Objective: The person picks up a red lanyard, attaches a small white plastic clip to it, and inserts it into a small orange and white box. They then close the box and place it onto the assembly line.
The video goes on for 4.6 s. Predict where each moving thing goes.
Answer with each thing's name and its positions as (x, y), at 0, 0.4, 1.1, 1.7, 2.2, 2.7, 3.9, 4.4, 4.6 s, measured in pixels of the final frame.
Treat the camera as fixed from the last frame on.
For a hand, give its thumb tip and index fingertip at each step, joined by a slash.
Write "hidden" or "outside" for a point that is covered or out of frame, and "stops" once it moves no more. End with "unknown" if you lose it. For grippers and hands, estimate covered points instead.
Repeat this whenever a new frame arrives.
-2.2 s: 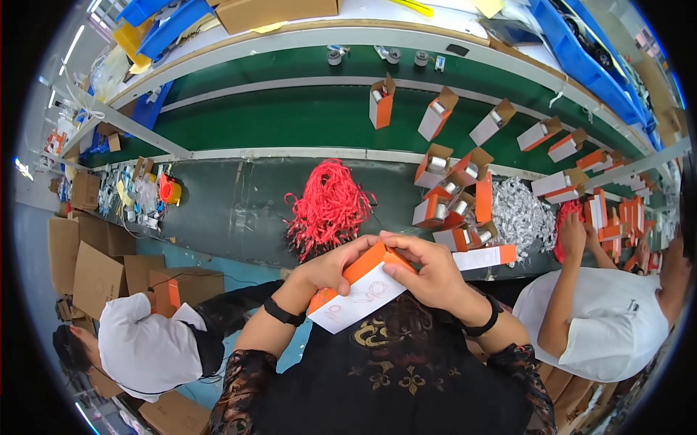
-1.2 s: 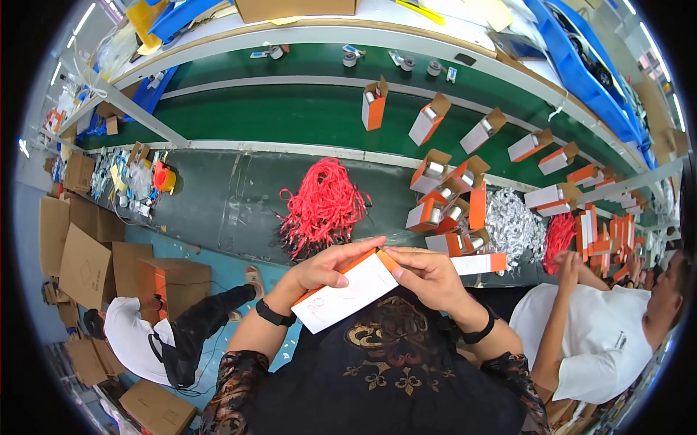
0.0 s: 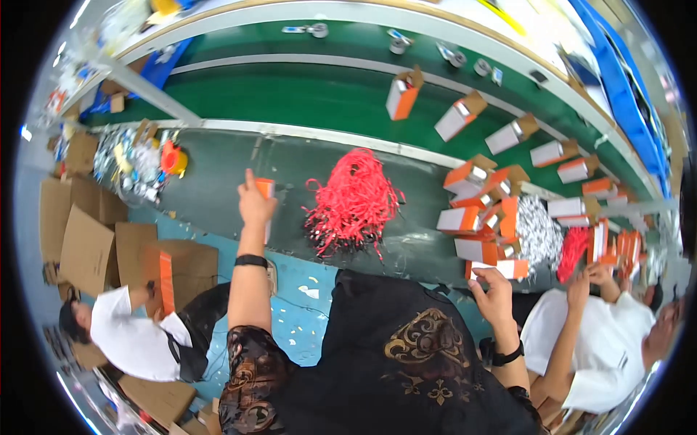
orange and white box: (262, 207) (299, 189) stops
red lanyard: hidden hidden (345, 171) (439, 238) (481, 295) hidden (410, 262) (448, 244) (470, 248)
left hand: (272, 200)/(247, 169) (319, 190)/(328, 178) (307, 162)/(313, 155) (405, 195)/(410, 187) (417, 293)/(435, 247) (454, 328)/(453, 311) (405, 262)/(400, 270) (443, 244)/(441, 255) (465, 250)/(461, 259)
right hand: (473, 284)/(477, 272) (471, 313)/(476, 303) (459, 267)/(463, 251) (447, 281)/(436, 268) (476, 313)/(482, 311) (476, 321)/(484, 318) (484, 246)/(482, 244) (514, 257)/(515, 247) (510, 264)/(508, 251)

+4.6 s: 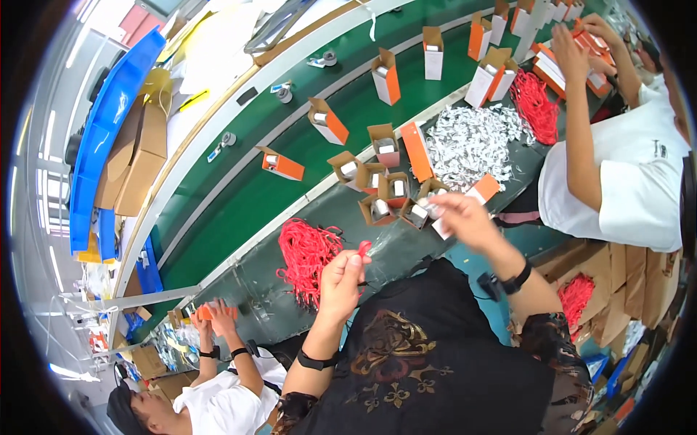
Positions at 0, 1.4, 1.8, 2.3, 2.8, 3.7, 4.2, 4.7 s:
orange and white box: (327, 122) (327, 122) (327, 122) (327, 122) (310, 134) (280, 247) (273, 279) (281, 317)
red lanyard: (364, 248) (359, 267) (356, 291) (348, 278) (405, 254) (340, 253) (304, 252) hidden
small white clip: (428, 207) (350, 262) (349, 294) (346, 280) (410, 254) (345, 254) (310, 253) hidden
left hand: (355, 256)/(367, 261) (362, 280)/(358, 276) (353, 279)/(347, 274) (333, 269)/(333, 253) (328, 147)/(298, 143) (320, 236)/(291, 239) (334, 263)/(281, 257) (337, 284)/(302, 275)
right hand: (437, 212)/(427, 202) (367, 269)/(366, 264) (359, 288)/(352, 286) (358, 276)/(359, 272) (414, 256)/(422, 252) (319, 253)/(306, 248) (327, 271)/(319, 253) (325, 288)/(317, 272)

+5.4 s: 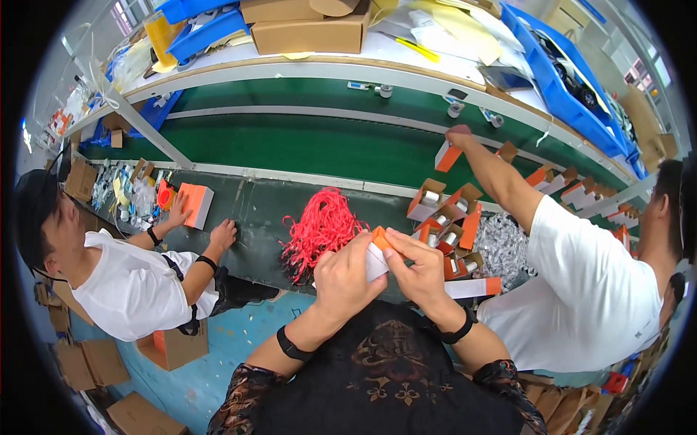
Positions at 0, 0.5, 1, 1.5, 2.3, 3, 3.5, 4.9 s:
orange and white box: (377, 257) (353, 233) (330, 234) (232, 198) (433, 183) (433, 183) (433, 183) hidden
left hand: (379, 270)/(369, 234) (373, 258)/(355, 226) (363, 261)/(341, 224) (255, 209)/(241, 193) (304, 233)/(303, 226) (331, 231)/(322, 229) (325, 215)/(325, 211) (402, 210)/(409, 186)
right hand: (388, 253)/(388, 235) (366, 252)/(367, 229) (352, 252)/(350, 236) (418, 281)/(420, 267) (483, 271)/(487, 270) (486, 256)/(491, 258) (500, 265)/(498, 267) (375, 242)/(388, 206)

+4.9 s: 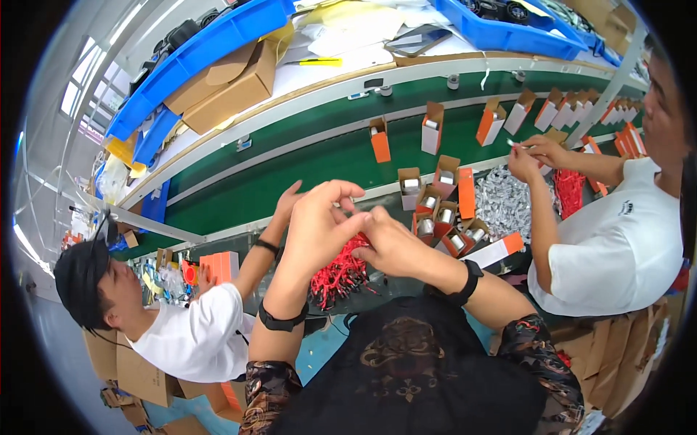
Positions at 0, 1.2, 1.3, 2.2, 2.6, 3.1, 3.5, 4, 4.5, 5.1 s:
orange and white box: (409, 188) (409, 188) (409, 188) (409, 188) (409, 188) (409, 188) (409, 188) (409, 188) (407, 190) (370, 240)
red lanyard: (355, 212) (390, 268) (389, 260) (389, 286) (386, 285) (383, 279) (386, 247) (408, 239) (426, 224) (379, 234)
small white clip: hidden (387, 257) (385, 242) (384, 296) (385, 294) (383, 265) (381, 241) (404, 237) (421, 223) hidden
left hand: (361, 218)/(357, 194) (397, 272)/(395, 253) (393, 269)/(393, 265) (385, 270)/(386, 268) (385, 272)/(380, 264) (380, 261)/(380, 256) (384, 246)/(391, 247) (385, 232)/(401, 240) (410, 206)/(396, 182) (379, 252)/(364, 215)
right hand: (357, 253)/(358, 215) (396, 258)/(399, 250) (396, 249)/(397, 244) (398, 284)/(398, 279) (397, 279)/(403, 274) (394, 278)/(397, 272) (399, 252)/(392, 236) (419, 245)/(413, 234) (434, 233)/(433, 222) (390, 235)/(383, 226)

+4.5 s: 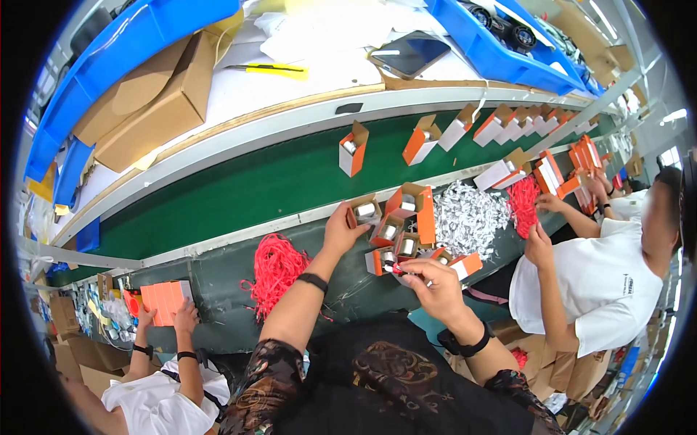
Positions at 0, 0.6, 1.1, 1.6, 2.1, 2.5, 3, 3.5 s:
orange and white box: (363, 213) (334, 294) (350, 342) (375, 341) (371, 337) (373, 339) (371, 327) (386, 318)
red lanyard: (396, 269) (349, 293) hidden hidden hidden hidden hidden hidden
left hand: (367, 230)/(351, 203) (344, 300)/(325, 260) (359, 331)/(349, 288) (335, 383)/(356, 315) (392, 373)/(346, 340) (386, 380)/(353, 353) (361, 368)/(328, 336) (377, 360)/(344, 324)
right hand: (405, 278)/(404, 267) (362, 293)/(355, 285) (370, 339)/(372, 299) (404, 301)/(383, 277) (397, 298)/(374, 280) (412, 291)/(382, 277) (419, 290)/(407, 272) (415, 285)/(406, 267)

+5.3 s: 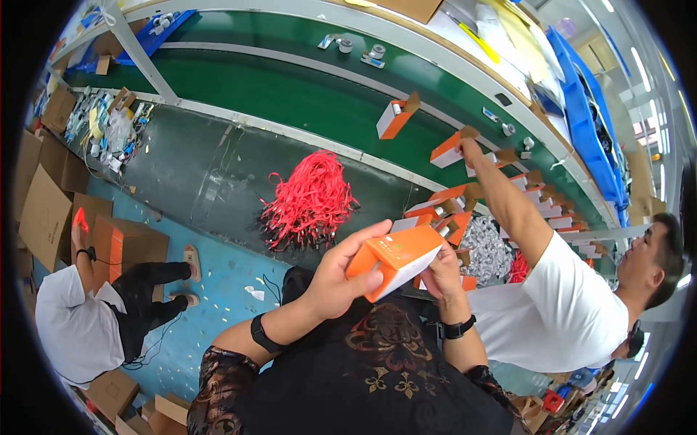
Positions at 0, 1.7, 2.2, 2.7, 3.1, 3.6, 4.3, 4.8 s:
orange and white box: (395, 260) (417, 251) (421, 252) (414, 254) (401, 232) (392, 213) (397, 221) (395, 259)
left hand: (383, 280)/(386, 230) (395, 283)/(390, 215) (392, 275)/(397, 226) (380, 259)/(385, 227) (303, 214)/(343, 192) (322, 207)/(343, 195) (354, 234)/(369, 218) (388, 253)/(390, 198)
right hand: (426, 254)/(423, 232) (447, 247)/(449, 230) (451, 241)/(451, 224) (442, 247)/(443, 230) (448, 237)/(447, 225) (408, 245)/(437, 217) (406, 236)/(422, 204) (398, 240)/(403, 223)

